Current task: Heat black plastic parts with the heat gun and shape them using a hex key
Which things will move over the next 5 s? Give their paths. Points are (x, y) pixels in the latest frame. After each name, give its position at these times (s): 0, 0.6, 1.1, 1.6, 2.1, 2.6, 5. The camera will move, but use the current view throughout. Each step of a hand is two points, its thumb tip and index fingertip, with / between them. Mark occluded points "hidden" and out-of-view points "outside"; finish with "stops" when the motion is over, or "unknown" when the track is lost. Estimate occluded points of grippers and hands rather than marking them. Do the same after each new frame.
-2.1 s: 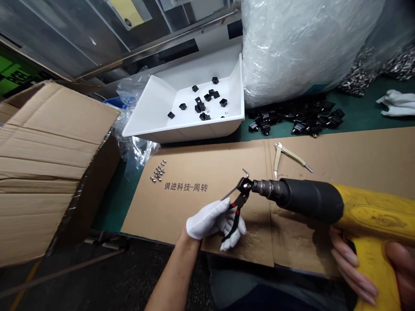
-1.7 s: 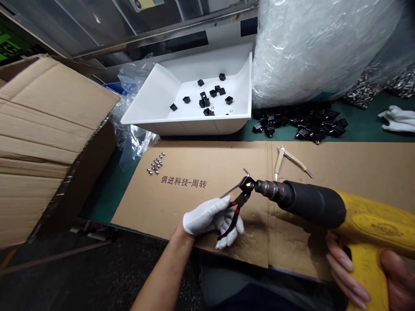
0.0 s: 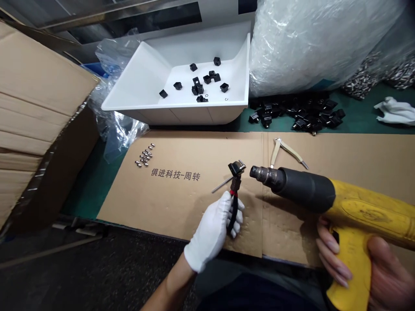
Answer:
red and black pliers: (233, 196) (242, 191) (244, 189) (244, 190) (245, 190) (245, 190) (222, 213)
black plastic part: (237, 168) (237, 166) (239, 165) (239, 165) (240, 165) (242, 165) (234, 188)
left hand: (228, 192)/(244, 209) (239, 195)/(253, 204) (241, 192)/(257, 205) (240, 194)/(256, 203) (242, 194)/(257, 205) (243, 195)/(256, 205) (215, 202)/(229, 246)
right hand: (375, 239)/(329, 225) (365, 241)/(329, 234) (368, 241)/(330, 236) (368, 241)/(330, 236) (369, 240)/(329, 234) (373, 242)/(330, 229) unknown

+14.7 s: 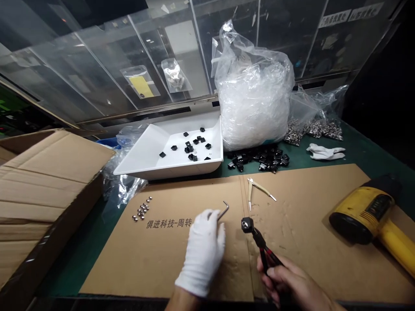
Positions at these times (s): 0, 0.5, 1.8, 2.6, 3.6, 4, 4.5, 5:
red and black pliers: (265, 251) (277, 246) (275, 258) (276, 268) (270, 272) (264, 270) (261, 272) (259, 275)
black plastic part: (247, 225) (255, 220) (256, 235) (258, 240) (258, 243) (254, 240) stops
metal hex key: (220, 215) (226, 220) (231, 243) (238, 247) (241, 246) (237, 244) (236, 246) (236, 249)
left hand: (222, 225)/(223, 216) (223, 227)/(228, 231) (233, 250)/(240, 247) (238, 258)/(249, 267) (243, 256)/(253, 267) (240, 254)/(250, 263) (239, 254)/(247, 273) (239, 258)/(244, 284)
right hand: (266, 271)/(259, 272) (277, 260)/(271, 263) (275, 271)/(268, 269) (274, 283)/(271, 291) (264, 300)/(264, 298) (256, 294)/(258, 294) (252, 302)/(254, 298) (249, 307)/(249, 304)

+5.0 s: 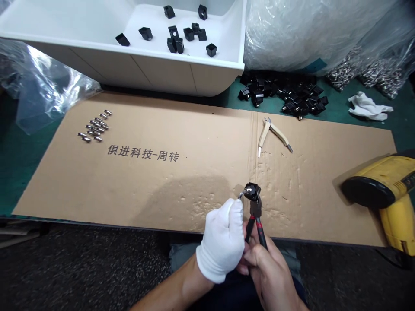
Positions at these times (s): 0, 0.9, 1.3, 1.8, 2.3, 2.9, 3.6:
red and black pliers: (255, 221) (261, 229) (263, 233) (275, 231) (283, 230) (290, 225) (280, 222)
black plastic part: (252, 191) (254, 197) (257, 199) (261, 199) (266, 202) (270, 197) (266, 192)
metal hex key: (239, 198) (243, 204) (247, 206) (256, 203) (257, 201) (255, 193) (250, 191)
left hand: (236, 205)/(239, 229) (238, 212)/(238, 236) (244, 212)/(244, 239) (260, 212)/(259, 233) (259, 204)/(246, 227) (255, 200)/(252, 218) (248, 195)/(246, 224)
right hand: (241, 247)/(239, 243) (255, 266)/(248, 252) (255, 261)/(249, 253) (272, 250)/(264, 248) (285, 246)/(278, 246) (291, 239)/(287, 241) (279, 236)/(270, 230)

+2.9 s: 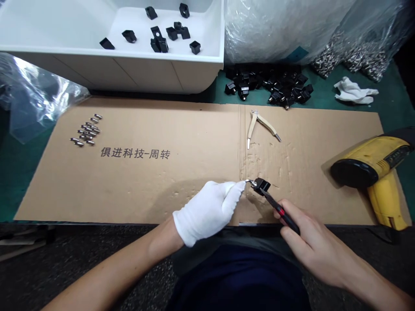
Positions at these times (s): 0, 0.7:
red and black pliers: (280, 211) (270, 208)
left hand: (243, 188)/(242, 206) (235, 184)/(236, 212)
right hand: (281, 224)/(277, 226) (269, 221)/(261, 216)

